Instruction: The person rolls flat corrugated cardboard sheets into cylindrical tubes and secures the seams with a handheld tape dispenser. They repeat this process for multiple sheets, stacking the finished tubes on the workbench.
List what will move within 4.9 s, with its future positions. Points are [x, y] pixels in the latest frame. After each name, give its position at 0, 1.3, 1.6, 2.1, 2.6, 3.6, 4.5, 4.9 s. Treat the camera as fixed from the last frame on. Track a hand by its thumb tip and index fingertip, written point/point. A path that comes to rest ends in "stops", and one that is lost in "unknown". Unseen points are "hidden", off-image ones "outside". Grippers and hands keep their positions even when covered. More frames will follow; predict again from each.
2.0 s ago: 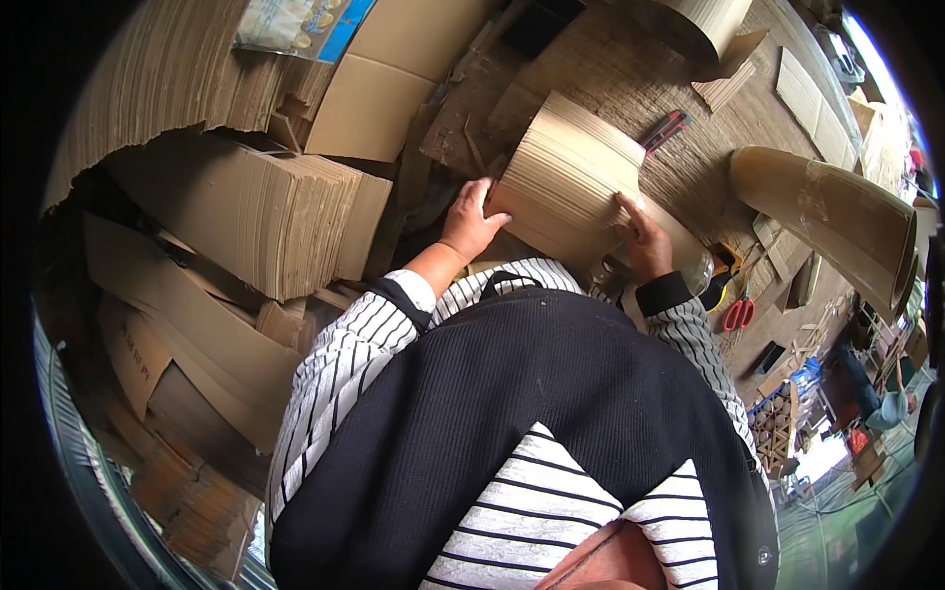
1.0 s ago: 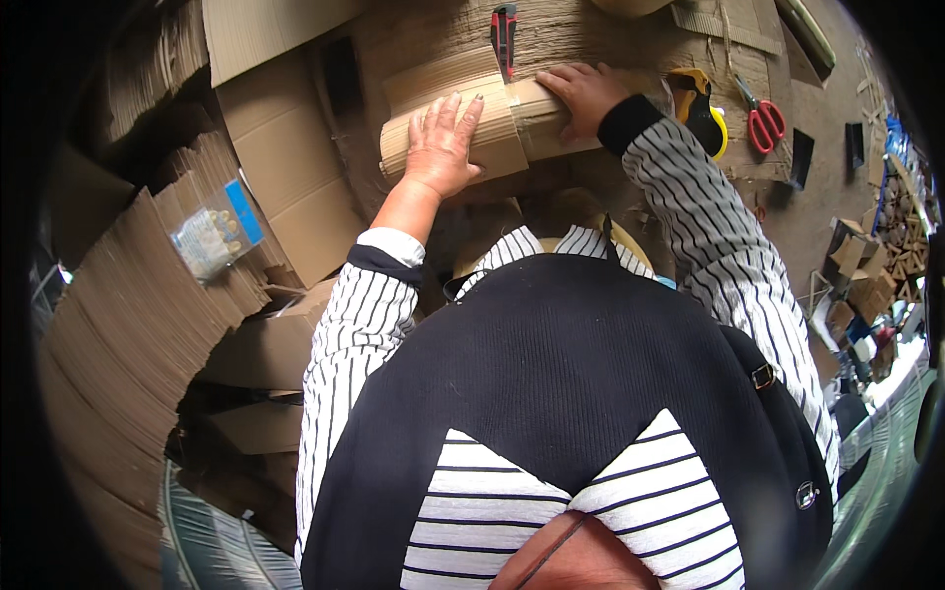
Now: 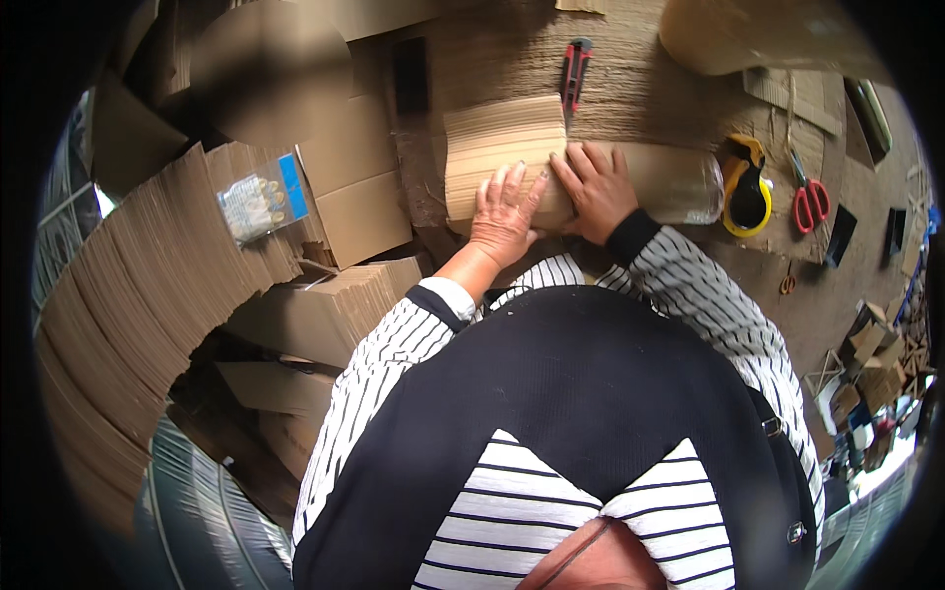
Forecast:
rolled corrugated cardboard tube: [576, 177] [565, 176] [556, 174] [567, 179] [583, 212] [593, 221] stops
yellow handheld tape dispenser: [744, 186] [744, 186] [744, 186] [744, 186] [744, 186] [744, 186] [764, 201] [779, 249]
left hand: [538, 235]/[544, 176] [582, 194]/[581, 154] [581, 193]/[581, 153] [573, 195]/[565, 150] [546, 254]/[555, 176] [536, 246]/[557, 171] [550, 255]/[553, 200] [553, 257]/[549, 203]
right hand: [567, 224]/[555, 156] [602, 233]/[579, 158] [606, 227]/[576, 150] [595, 235]/[568, 159] [576, 243]/[552, 213] [593, 244]/[585, 221] [740, 187]/[779, 188] [807, 245]/[814, 221]

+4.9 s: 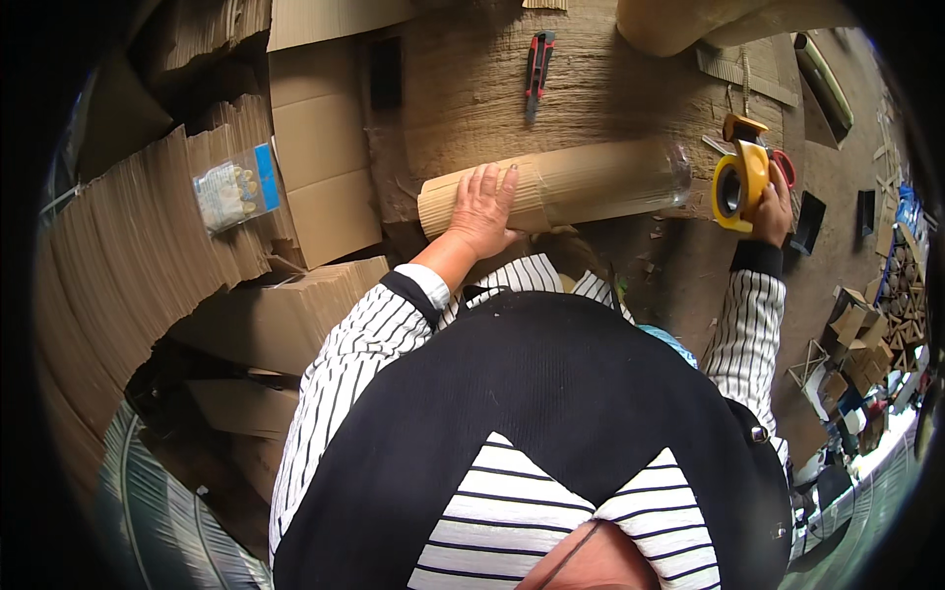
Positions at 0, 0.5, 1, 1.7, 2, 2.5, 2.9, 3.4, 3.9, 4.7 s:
yellow handheld tape dispenser: [740, 177] [580, 183] [573, 182] [576, 176] [582, 174] [570, 170] [567, 103] [579, 155] [574, 160] [577, 223]
left hand: [519, 234]/[513, 169] [529, 231]/[526, 164] [528, 200]/[529, 166] [532, 199]/[537, 155] [531, 205]/[537, 165] [533, 203]/[536, 166] [532, 202]/[527, 160] [537, 203]/[526, 164] [535, 198]/[538, 162] [526, 197]/[540, 155]
right hand: [768, 183]/[769, 162] [570, 207]/[603, 153] [551, 184]/[584, 139] [543, 150]/[577, 126] [542, 151]/[566, 134] [529, 142]/[554, 122] [536, 83]/[559, 58] [550, 130]/[571, 110] [542, 134]/[565, 117] [562, 256]/[573, 204]

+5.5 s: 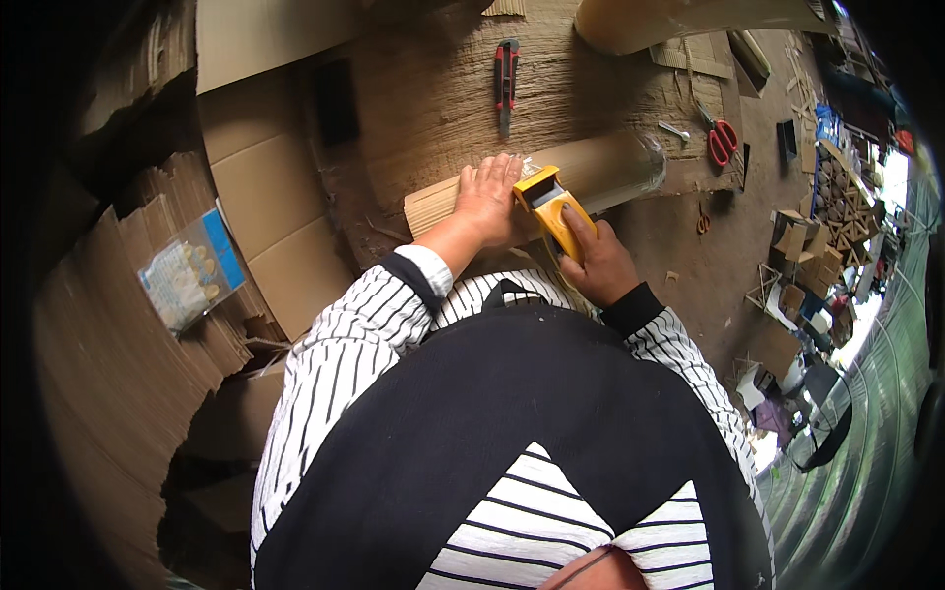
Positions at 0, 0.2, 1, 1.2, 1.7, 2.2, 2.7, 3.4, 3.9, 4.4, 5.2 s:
rolled corrugated cardboard tube: [534, 190] [533, 188] [528, 184] [518, 170] [517, 141] [515, 148] [511, 131] [499, 108] [507, 124] [501, 104] [497, 159]
yellow handheld tape dispenser: [555, 215] [554, 224] [550, 261] [544, 241] [538, 186] [546, 261] [529, 204] [530, 172] [556, 178] [538, 157] [532, 192]
left hand: [523, 230]/[514, 157] [517, 223]/[510, 150] [500, 213]/[490, 141] [485, 187]/[478, 122] [483, 165]/[490, 105] [493, 180]/[484, 102] [479, 145]/[470, 80] [409, 172]/[388, 156] [428, 198]/[416, 193] [363, 156]/[359, 156] [418, 252]/[421, 244]
right hand: [566, 260]/[567, 210] [562, 271]/[568, 220] [554, 300]/[559, 262] [550, 282]/[556, 243] [539, 237]/[547, 188] [552, 306]/[556, 262] [535, 246]/[538, 204] [540, 217]/[543, 169] [576, 220]/[570, 171] [552, 201]/[548, 150] [566, 228]/[544, 190]

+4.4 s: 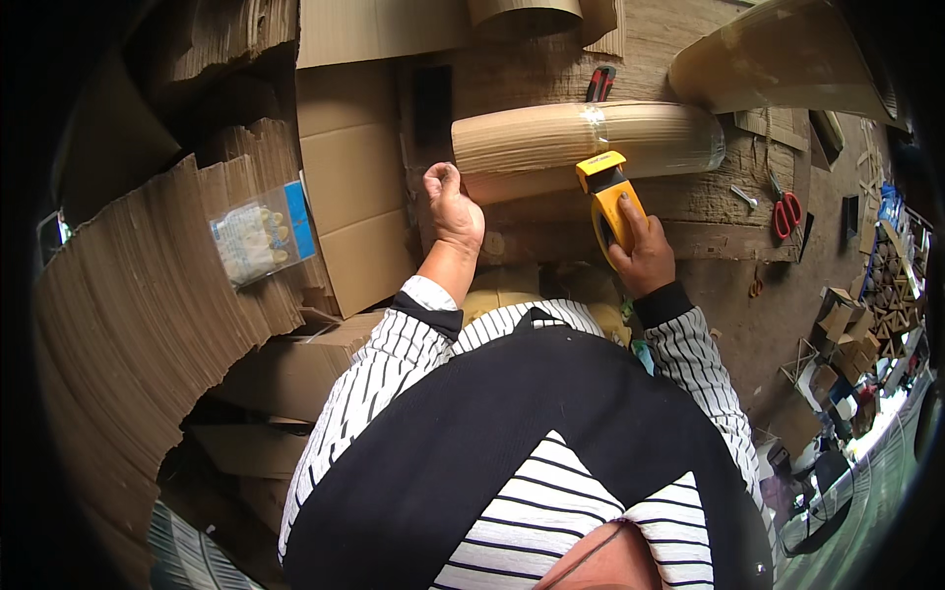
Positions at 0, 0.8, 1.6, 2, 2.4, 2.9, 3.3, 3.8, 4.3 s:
rolled corrugated cardboard tube: [588, 143] [575, 191] [568, 196] [576, 182] stops
yellow handheld tape dispenser: [613, 202] [607, 246] [593, 251] [600, 253] [632, 284] [616, 264] [631, 237] [647, 250] [728, 232]
left hand: [450, 164]/[446, 162] [483, 263]/[486, 256] [540, 231]/[512, 194] [575, 219]/[532, 163] [576, 222]/[536, 160] [577, 222]/[549, 154] [582, 228]/[561, 155] [581, 224]/[558, 154] [577, 227]/[590, 187]
right hand: [617, 246]/[624, 198] [624, 274]/[612, 235] [615, 252]/[603, 214] [617, 269]/[609, 230] [647, 302]/[642, 264] [601, 231]/[614, 215] [619, 204]/[623, 201] [647, 229]/[657, 225] [737, 224]/[740, 210]

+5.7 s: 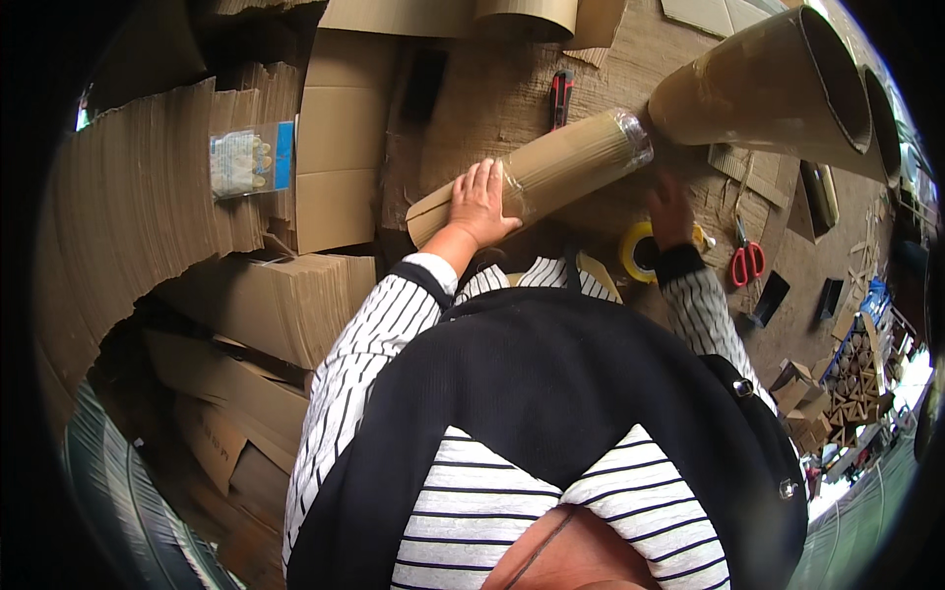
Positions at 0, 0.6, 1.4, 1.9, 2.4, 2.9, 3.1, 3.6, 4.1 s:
rolled corrugated cardboard tube: [532, 177] [526, 172] [561, 211] [567, 227] [599, 252] [578, 246] stops
yellow handheld tape dispenser: [650, 248] [661, 252] [661, 252] [650, 237] [666, 261] [700, 259] [688, 256] [675, 269] [658, 262]
left hand: [517, 221]/[496, 159] [416, 211]/[432, 181] [494, 215]/[504, 191] [487, 269]/[518, 244] [557, 367]/[580, 279] [658, 202]/[653, 223] [637, 188]/[630, 198] [492, 152]/[478, 168] [540, 236]/[535, 224]
right hand: [646, 192]/[662, 170] [534, 195]/[562, 200] [631, 189]/[616, 184] [648, 241]/[672, 246] [665, 264]/[677, 233] [687, 277]/[724, 233] [684, 279]/[713, 226] [680, 282]/[684, 226] [659, 272]/[663, 218]

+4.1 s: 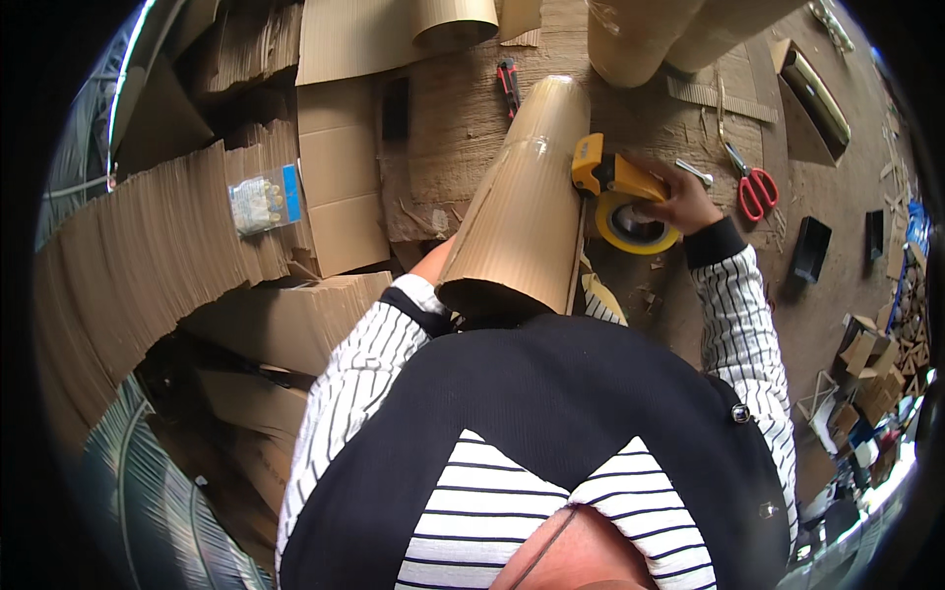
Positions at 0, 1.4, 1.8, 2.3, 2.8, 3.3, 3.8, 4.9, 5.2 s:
rolled corrugated cardboard tube: [527, 192] [594, 173] [511, 175] [449, 169] [412, 175] [404, 177] [364, 202] [341, 212] [330, 200]
yellow handheld tape dispenser: [625, 195] [612, 206] [562, 165] [532, 166] [512, 146] [488, 149] [431, 140] [435, 187] [409, 168]
left hand: [515, 209]/[515, 202] [482, 263]/[522, 230] [406, 261]/[437, 215] [367, 239]/[370, 210] [373, 253]/[389, 212] [350, 247]/[369, 231] [375, 262]/[390, 222] [349, 283]/[346, 247] [333, 263]/[330, 235]
right hand: [639, 210]/[627, 155] [614, 219]/[604, 170] [558, 163]/[534, 119] [535, 170]/[515, 125] [523, 150]/[489, 115] [500, 152]/[474, 114] [440, 135]/[411, 117] [457, 184]/[428, 156] [430, 161]/[402, 137]

